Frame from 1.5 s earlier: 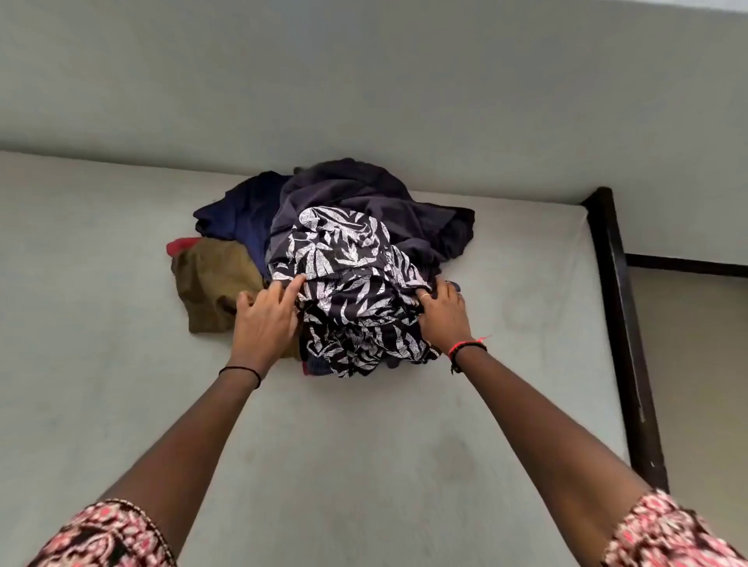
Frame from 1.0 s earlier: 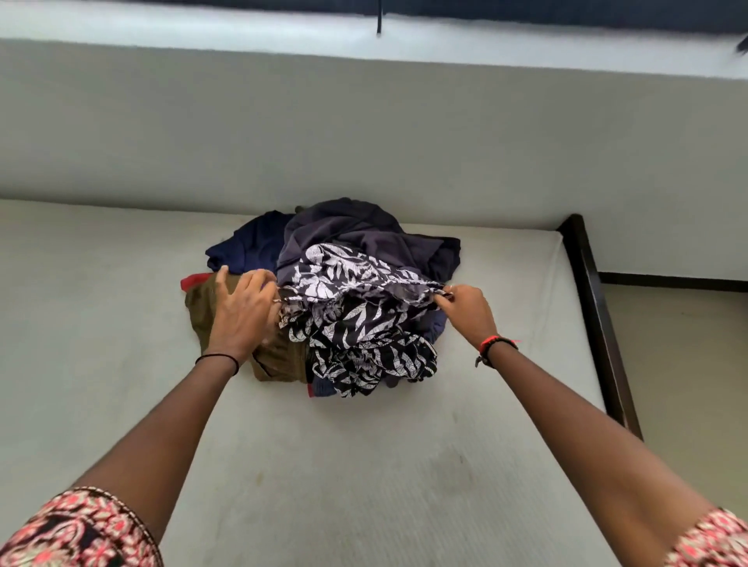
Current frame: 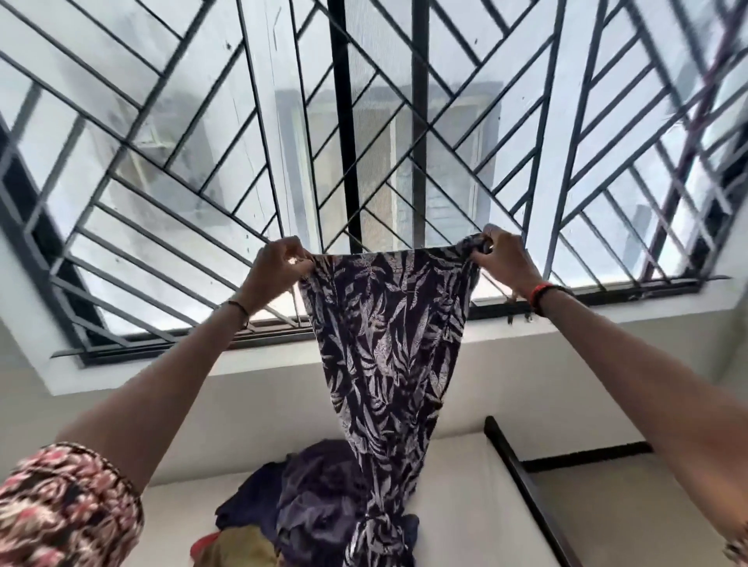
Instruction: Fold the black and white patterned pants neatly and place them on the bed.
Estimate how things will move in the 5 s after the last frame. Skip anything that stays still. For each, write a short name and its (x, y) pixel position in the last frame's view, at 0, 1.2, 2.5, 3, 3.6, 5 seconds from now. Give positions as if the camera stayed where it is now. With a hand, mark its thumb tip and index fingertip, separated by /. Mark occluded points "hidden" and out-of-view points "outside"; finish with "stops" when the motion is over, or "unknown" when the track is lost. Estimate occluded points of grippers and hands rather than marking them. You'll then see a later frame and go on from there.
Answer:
black and white leaf-patterned pants: (388, 380) (464, 349) (487, 385) (469, 415) (465, 400) (463, 396)
left hand: (306, 266)/(303, 264) (362, 179)/(363, 176) (369, 205)/(368, 191) (379, 233)/(382, 248) (373, 252)/(360, 247) (360, 223)/(365, 228)
right hand: (472, 252)/(481, 246) (587, 158)/(591, 153) (547, 250)/(553, 262) (547, 321)/(585, 302) (584, 242)/(568, 220) (560, 237)/(548, 246)

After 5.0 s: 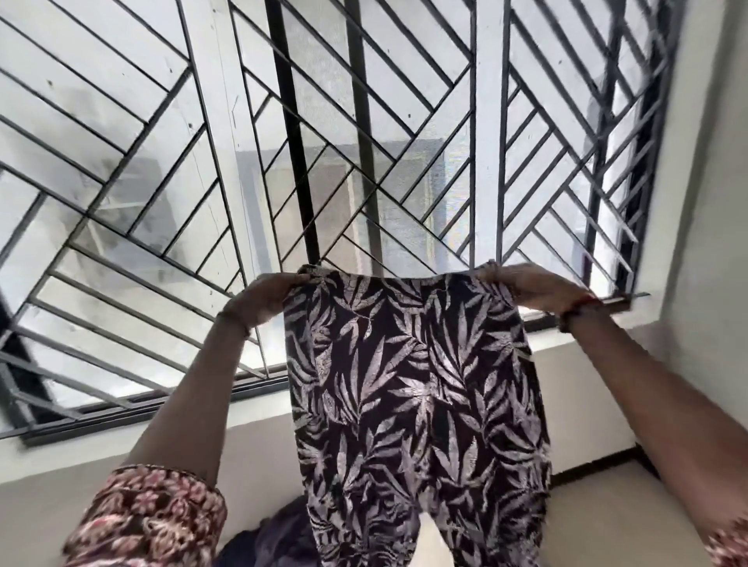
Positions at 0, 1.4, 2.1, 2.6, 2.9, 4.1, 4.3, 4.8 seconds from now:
black and white leaf-patterned pants: (418, 427) (400, 423) (390, 392) (386, 379) (377, 382) (361, 379) (359, 377) (342, 368)
left hand: (316, 280)/(321, 283) (383, 276)/(387, 253) (412, 240)/(397, 239) (398, 213)/(387, 213) (380, 212)/(378, 213) (356, 198)/(343, 202) (365, 193)/(354, 193) (324, 190)/(317, 189)
right hand: (480, 280)/(476, 286) (392, 264)/(389, 271) (419, 245)/(416, 248) (414, 381)/(411, 381) (426, 369)/(429, 374) (402, 416)/(410, 410) (370, 429)/(388, 410) (406, 417)/(411, 412)

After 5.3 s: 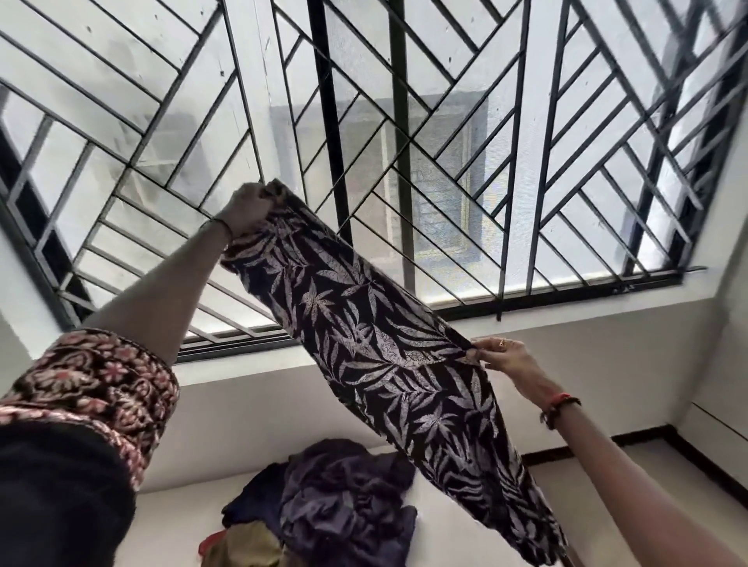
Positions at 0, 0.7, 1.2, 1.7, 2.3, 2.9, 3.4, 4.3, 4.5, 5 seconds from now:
black and white leaf-patterned pants: (392, 360) (407, 429) (414, 436) (421, 418) (389, 354) (384, 349) (376, 344) (376, 338) (378, 333) (376, 329)
left hand: (279, 205)/(270, 210) (399, 308)/(404, 309) (433, 360)/(416, 367) (415, 311)/(421, 312) (385, 232)/(395, 230) (359, 231)/(366, 227) (355, 218)/(363, 215) (358, 205)/(365, 201) (360, 202)/(367, 199) (364, 198)/(368, 195)
right hand: (465, 353)/(467, 350) (434, 343)/(435, 348) (423, 350)/(424, 352) (429, 370)/(426, 364) (433, 443)/(431, 443) (438, 427)/(445, 427) (439, 469)/(444, 474) (395, 515)/(398, 515) (390, 505)/(394, 502) (397, 495)/(402, 505)

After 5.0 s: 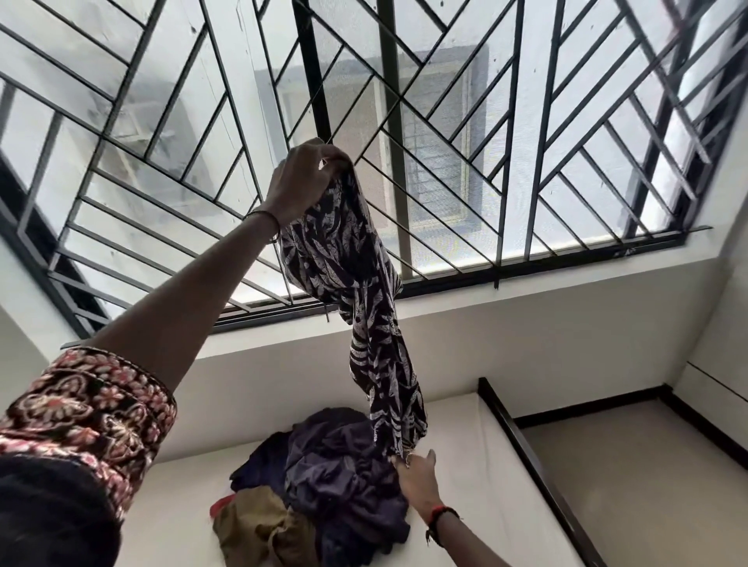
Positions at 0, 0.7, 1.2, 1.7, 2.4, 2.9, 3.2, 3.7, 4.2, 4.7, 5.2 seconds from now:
black and white leaf-patterned pants: (365, 298) (354, 321) (374, 358) (403, 476) (401, 446) (422, 450) (412, 449) (402, 464) (416, 443) (403, 451) (404, 467)
left hand: (344, 160)/(348, 156) (277, 192)/(285, 190) (257, 286)/(258, 284) (306, 345)/(285, 338) (421, 346)/(399, 338) (407, 371)/(403, 385) (408, 367)/(413, 383) (400, 379)/(403, 390) (396, 378)/(400, 386) (391, 379)/(397, 389) (401, 391)/(397, 369)
right hand: (392, 458)/(397, 467) (491, 421)/(493, 428) (544, 360)/(551, 369) (492, 363)/(497, 370) (406, 377)/(405, 379) (405, 369)/(405, 362) (407, 395)/(393, 353) (414, 402)/(398, 369) (409, 382)/(413, 366) (410, 389)/(400, 376) (408, 375)/(405, 370)

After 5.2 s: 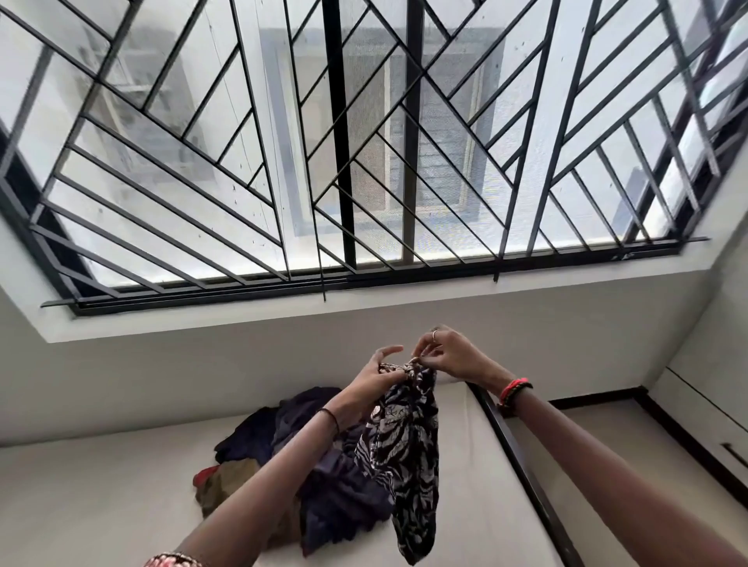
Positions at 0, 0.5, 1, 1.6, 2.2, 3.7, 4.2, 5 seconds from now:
black and white leaf-patterned pants: (407, 454) (413, 439) (399, 452) (413, 457) (417, 473) (454, 395) (452, 528) (456, 542)
left hand: (409, 378)/(405, 355) (406, 375)/(406, 351) (396, 380)/(398, 357) (392, 376)/(398, 367) (412, 429)/(399, 367) (447, 377)/(451, 367) outside (438, 557)/(433, 547)
right hand: (417, 362)/(413, 357) (409, 373)/(408, 349) (421, 386)/(411, 376) (402, 393)/(405, 358) (416, 418)/(413, 367) (468, 386)/(459, 370) outside outside/(467, 549)

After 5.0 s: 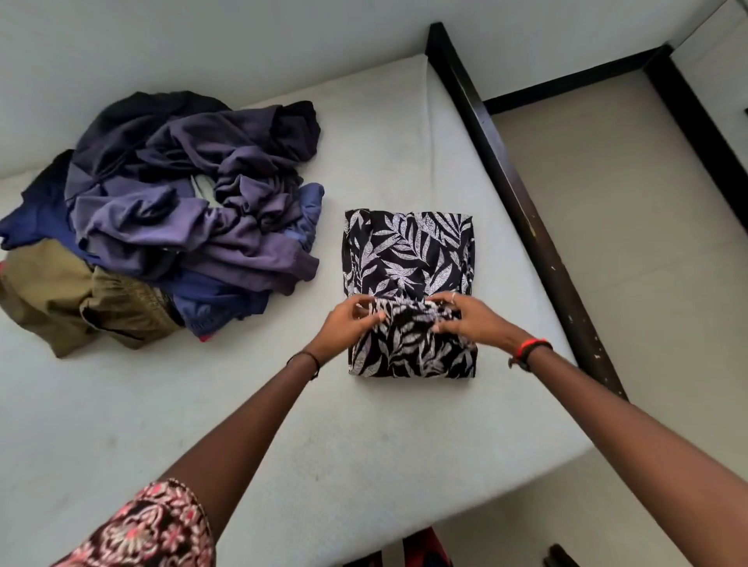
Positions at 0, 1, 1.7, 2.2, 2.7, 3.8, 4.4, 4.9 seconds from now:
black and white leaf-patterned pants: (410, 292) (409, 288) (414, 286) (417, 273) (412, 268) (450, 186) (450, 152) (446, 146)
left hand: (384, 315)/(377, 301) (359, 356)/(379, 325) (368, 291)/(352, 300) (343, 260)/(339, 253) (398, 275)/(395, 286) (435, 186)/(427, 172) (450, 206)/(443, 190) (349, 221)/(360, 220)
right hand: (434, 328)/(426, 296) (461, 360)/(435, 328) (470, 307)/(464, 289) (460, 240)/(467, 227) (404, 247)/(418, 236) (459, 211)/(451, 197) (486, 202)/(480, 175) (398, 219)/(388, 205)

